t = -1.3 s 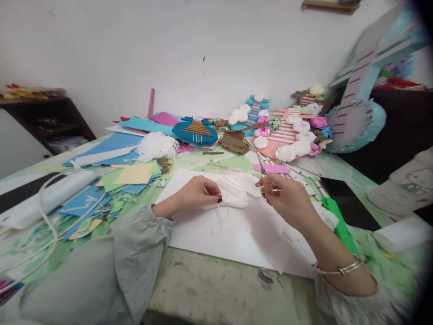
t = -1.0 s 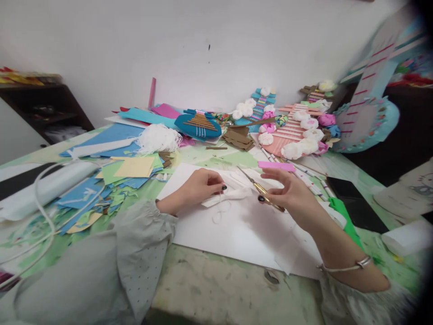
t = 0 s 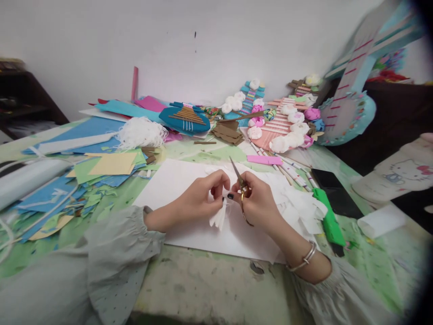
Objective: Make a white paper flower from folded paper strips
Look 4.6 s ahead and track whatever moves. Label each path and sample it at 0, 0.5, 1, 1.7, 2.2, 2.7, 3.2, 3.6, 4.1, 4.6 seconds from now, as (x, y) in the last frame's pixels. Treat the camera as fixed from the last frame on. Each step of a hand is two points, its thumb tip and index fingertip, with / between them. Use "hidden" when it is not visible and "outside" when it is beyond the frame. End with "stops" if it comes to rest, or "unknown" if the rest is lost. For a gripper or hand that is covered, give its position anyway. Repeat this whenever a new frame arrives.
gold-handled scissors: (242, 185) (255, 182) (257, 203) (253, 213) (250, 212) (250, 213) (259, 209) (248, 210) (246, 206) (247, 206)
tied folded white paper strip: (222, 207) (220, 194) stops
left hand: (220, 198)/(227, 192) (216, 187)/(221, 181) (213, 185)/(217, 175) (213, 187)/(219, 176) (216, 186)/(220, 175) (216, 186)/(220, 175) (213, 180)/(216, 181) (215, 177)/(216, 178) (218, 176)/(219, 178) (219, 177)/(219, 178)
right hand: (233, 193)/(239, 190) (239, 183)/(246, 181) (244, 211)/(253, 216) (237, 190)/(249, 226) (232, 191)/(240, 223) (230, 196)/(243, 222) (242, 197)/(254, 222) (232, 213)/(250, 218) (231, 217)/(249, 214) (234, 220)/(249, 212)

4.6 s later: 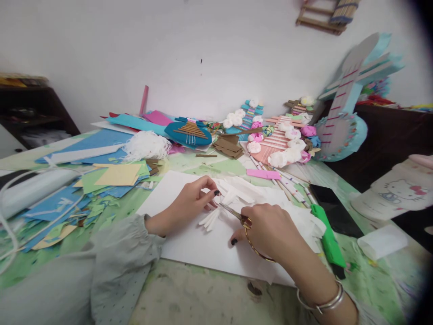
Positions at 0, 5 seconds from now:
gold-handled scissors: (245, 221) (274, 208)
tied folded white paper strip: (216, 209) (246, 188)
left hand: (218, 191)/(218, 192) (259, 209)/(259, 193)
right hand: (232, 235)/(247, 227) (244, 192)/(236, 188)

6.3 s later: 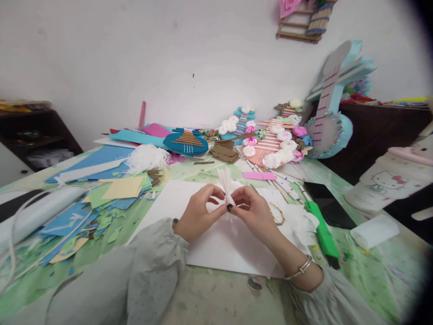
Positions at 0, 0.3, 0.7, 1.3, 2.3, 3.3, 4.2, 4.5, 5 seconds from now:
tied folded white paper strip: (227, 193) (223, 198) (223, 200) (229, 199) (226, 211) (225, 201) stops
left hand: (228, 203)/(226, 199) (224, 201)/(222, 200) (226, 203)/(222, 201) (225, 207)/(226, 204) (226, 212)/(221, 219) (228, 210)/(223, 204) (229, 219)/(225, 202) (220, 212)/(226, 202) (219, 207)/(224, 201)
right hand: (227, 206)/(232, 200) (223, 210)/(226, 206) (228, 208)/(225, 207) (229, 204)/(229, 212) (233, 211)/(230, 220) (231, 210)/(226, 214) (232, 210)/(222, 203) (236, 209)/(228, 209) (229, 208)/(225, 202)

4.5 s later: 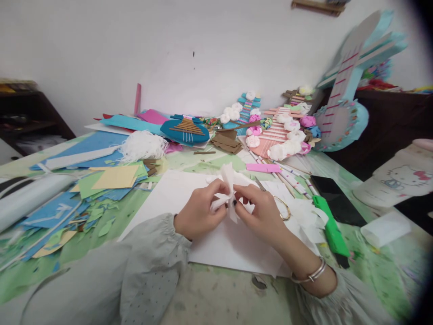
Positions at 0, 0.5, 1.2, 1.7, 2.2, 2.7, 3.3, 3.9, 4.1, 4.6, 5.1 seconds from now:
tied folded white paper strip: (230, 193) (230, 196) (235, 188) (243, 187) (243, 193) (244, 196) (245, 196) (233, 191) stops
left hand: (223, 207)/(229, 196) (222, 201)/(228, 194) (226, 198)/(232, 195) (231, 195)/(230, 191) (229, 197)/(229, 189) (229, 198)/(229, 193) (228, 196)/(227, 197) (220, 191)/(221, 192) (221, 193)/(223, 192) (226, 197)/(223, 196) (225, 195)/(223, 198)
right hand: (240, 204)/(232, 203) (232, 202)/(228, 195) (232, 199)/(241, 189) (237, 196)/(241, 184) (237, 200)/(239, 192) (237, 201)/(236, 192) (237, 204)/(232, 195) (243, 192)/(244, 186) (241, 194)/(240, 188) (240, 194)/(239, 188) (242, 195)/(238, 195)

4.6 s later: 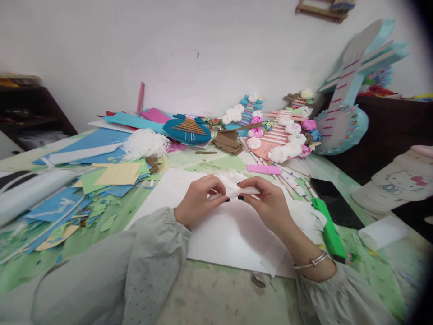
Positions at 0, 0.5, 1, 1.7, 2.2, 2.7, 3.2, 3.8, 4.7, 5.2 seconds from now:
left hand: (227, 196)/(225, 196) (227, 195)/(225, 198) (226, 195)/(226, 196) (223, 194)/(233, 191) (227, 189)/(229, 188) (227, 191)/(227, 188) (226, 195)/(227, 188) (223, 186)/(228, 185) (223, 182)/(226, 178) (229, 184)/(225, 174)
right hand: (242, 194)/(240, 188) (243, 195)/(240, 195) (242, 194)/(241, 194) (243, 197)/(241, 196) (238, 195)/(238, 195) (241, 194)/(241, 190) (242, 196)/(237, 191) (249, 193)/(237, 194) (247, 193)/(239, 197) (231, 200)/(226, 203)

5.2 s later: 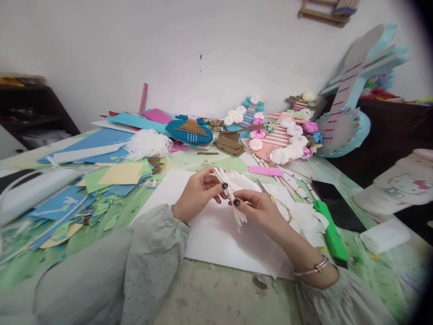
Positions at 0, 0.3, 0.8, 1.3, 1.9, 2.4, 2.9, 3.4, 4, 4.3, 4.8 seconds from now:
gold-handled scissors: (273, 200) (273, 200) (273, 200) (271, 202) (282, 186) (242, 195) (239, 195) (243, 196) (265, 193) hidden hidden
tied folded white paper strip: (231, 195) (229, 199) (232, 199) (228, 190) (227, 188) (228, 187) (227, 185) (228, 186) (222, 185) (232, 192) (235, 195)
left hand: (232, 185)/(227, 175) (232, 187)/(225, 176) (234, 193)/(227, 175) (229, 189)/(225, 183) (226, 184)/(223, 174) (223, 184)/(224, 175) (227, 184)/(226, 179) (226, 185)/(225, 177) (225, 187)/(225, 179) (229, 193)/(233, 188) (230, 196)/(236, 195)
right hand: (233, 201)/(228, 204) (231, 207)/(226, 199) (232, 205)/(222, 199) (270, 204)/(276, 201) (276, 191)/(282, 185) (233, 203)/(244, 193) (230, 204)/(241, 193) (233, 202)/(243, 200) (267, 190)/(264, 190) (245, 197)/(245, 196) (246, 198)/(246, 201)

